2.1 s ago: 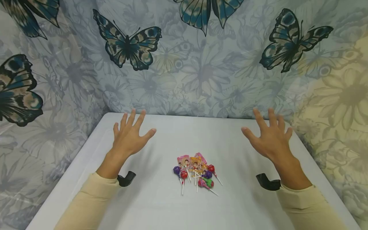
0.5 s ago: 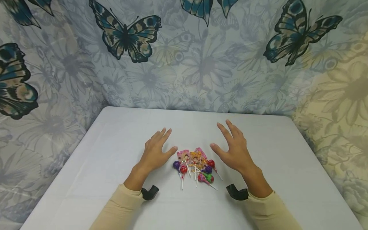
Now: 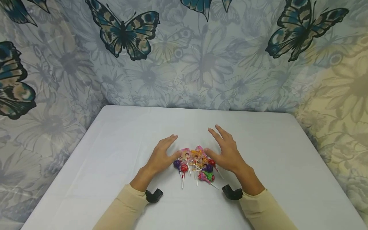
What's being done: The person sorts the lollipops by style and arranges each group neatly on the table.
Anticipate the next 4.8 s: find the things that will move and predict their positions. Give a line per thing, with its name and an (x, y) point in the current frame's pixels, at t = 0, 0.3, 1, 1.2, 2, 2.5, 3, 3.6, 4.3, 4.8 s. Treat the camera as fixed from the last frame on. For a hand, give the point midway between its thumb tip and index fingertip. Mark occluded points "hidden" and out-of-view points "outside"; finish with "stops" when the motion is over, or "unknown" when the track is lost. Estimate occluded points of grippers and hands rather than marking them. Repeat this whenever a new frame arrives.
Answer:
pink flat wrapped lollipop: (185, 155) (185, 155) (184, 155) (185, 155) (184, 155) (182, 156) (182, 153) (178, 146) (175, 133) (173, 129)
left hand: (184, 145) (186, 149) (189, 155) (189, 155) (191, 157) (189, 157) (188, 154) (183, 147) (180, 134) (178, 129)
right hand: (211, 140) (209, 144) (200, 159) (200, 160) stops

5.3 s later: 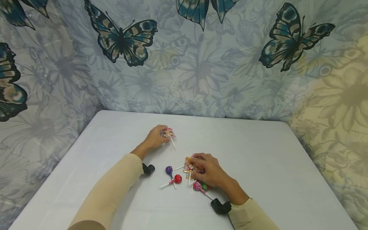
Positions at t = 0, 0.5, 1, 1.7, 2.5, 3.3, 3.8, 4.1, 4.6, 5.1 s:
orange flat wrapped lollipop: (190, 165) (191, 165) (191, 165) (191, 163) (192, 159) (197, 146) (197, 137) (195, 133) (191, 129) (187, 130)
right hand: (195, 168) (195, 168) (196, 168) (195, 167) (197, 163) (204, 150) (204, 140) (202, 136) (196, 131) (193, 131)

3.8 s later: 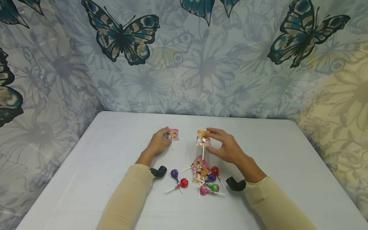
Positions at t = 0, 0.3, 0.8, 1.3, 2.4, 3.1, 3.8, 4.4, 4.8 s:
orange flat wrapped lollipop: (204, 139) (201, 135) (196, 131) (192, 131) (190, 136) stops
right hand: (210, 141) (208, 137) (202, 132) (198, 132) (195, 136) (194, 136) (195, 136) (201, 130) (205, 131)

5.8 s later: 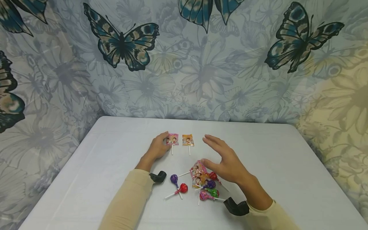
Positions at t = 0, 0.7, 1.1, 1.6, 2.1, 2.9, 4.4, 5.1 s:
pink flat wrapped lollipop: (198, 169) (198, 169) (198, 169) (197, 170) (198, 170) (198, 170) (197, 164) (200, 158)
right hand: (208, 151) (202, 162) (200, 165) (199, 170) (200, 169) (200, 168) (199, 168) (203, 161)

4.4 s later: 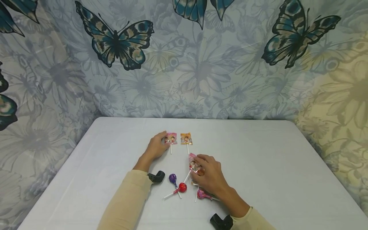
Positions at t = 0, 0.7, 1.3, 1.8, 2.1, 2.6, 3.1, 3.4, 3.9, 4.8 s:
pink flat wrapped lollipop: (195, 163) (197, 157) (203, 146) (206, 138) (207, 135) (206, 134) (204, 135) (203, 136) (202, 138) (201, 139)
right hand: (197, 167) (201, 160) (206, 150) (209, 142) (210, 138) (210, 136) (208, 137) (207, 138) (206, 140) (207, 141)

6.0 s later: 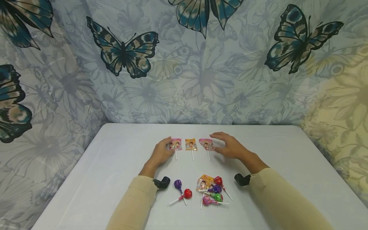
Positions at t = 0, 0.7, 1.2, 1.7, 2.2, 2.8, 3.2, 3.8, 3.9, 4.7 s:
pink round lollipop: (206, 201) (206, 201) (206, 201) (206, 201) (206, 201) (206, 201) (208, 206) (214, 224) stops
right hand: (217, 142) (219, 148) (218, 155) (217, 163) (214, 168) (211, 175) (208, 182) (207, 186) stops

